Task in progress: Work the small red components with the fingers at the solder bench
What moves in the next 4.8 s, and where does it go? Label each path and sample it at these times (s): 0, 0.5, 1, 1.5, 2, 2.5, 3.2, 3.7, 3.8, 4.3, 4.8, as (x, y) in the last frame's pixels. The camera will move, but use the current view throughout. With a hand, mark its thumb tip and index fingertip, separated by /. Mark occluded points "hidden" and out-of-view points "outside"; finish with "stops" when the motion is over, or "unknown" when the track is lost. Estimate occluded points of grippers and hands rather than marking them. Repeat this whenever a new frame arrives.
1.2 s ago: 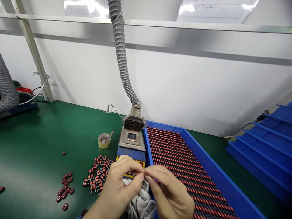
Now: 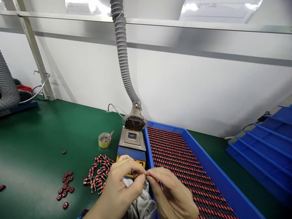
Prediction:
small red wire-wound coil: (136, 175) (136, 175) (136, 175) (138, 178) (140, 181) (138, 176) (138, 177) (138, 177) (138, 177) (140, 179) (141, 180)
left hand: (141, 172)/(145, 179) (143, 173)/(149, 182) (140, 170)/(145, 179) (144, 172)/(149, 177) (143, 173)/(149, 184) (143, 172)/(146, 180) (140, 171)/(147, 179) (142, 172)/(148, 182) (143, 173)/(148, 182) (142, 173)/(149, 179) (146, 175)/(151, 185)
right hand: (150, 176)/(147, 174) (153, 176)/(149, 181) (149, 177)/(146, 174) (154, 169)/(153, 186) (151, 175)/(147, 178) (149, 178)/(148, 176) (159, 173)/(154, 185) (149, 176)/(147, 174) (149, 176)/(148, 175) (158, 170)/(156, 187) (159, 173)/(155, 183)

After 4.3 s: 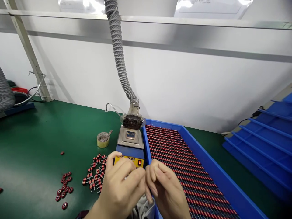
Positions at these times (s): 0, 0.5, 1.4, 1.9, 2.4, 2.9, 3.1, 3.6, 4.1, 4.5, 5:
small red wire-wound coil: (136, 176) (137, 177) (133, 168) (140, 163) (134, 167) (131, 169) (135, 167) (141, 165) (140, 163) (134, 168) (133, 169)
left hand: (139, 170)/(145, 176) (142, 172)/(147, 182) (131, 155)/(131, 161) (137, 179)/(145, 162) (132, 157)/(132, 162) (132, 157)/(131, 162) (116, 148)/(117, 151) (140, 168)/(142, 166) (139, 165)/(140, 161) (131, 157)/(131, 163) (135, 160)/(137, 165)
right hand: (154, 166)/(152, 184) (155, 170)/(151, 180) (135, 169)/(136, 164) (143, 164)/(144, 157) (136, 170)/(138, 164) (133, 172)/(136, 169) (138, 168)/(139, 164) (144, 162)/(141, 157) (143, 161)/(141, 156) (139, 166)/(136, 162) (135, 168)/(140, 171)

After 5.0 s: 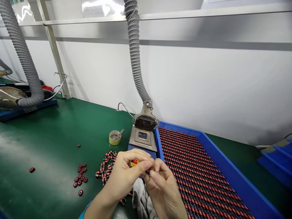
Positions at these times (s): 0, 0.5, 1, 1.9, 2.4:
left hand: (152, 161)/(154, 167) (151, 161)/(151, 163) (134, 153)/(137, 155) (143, 157)/(147, 154) (153, 164)/(150, 164)
right hand: (152, 170)/(157, 174) (152, 169)/(158, 173) (150, 171)/(155, 169) (154, 169)/(158, 166) (153, 169)/(156, 170)

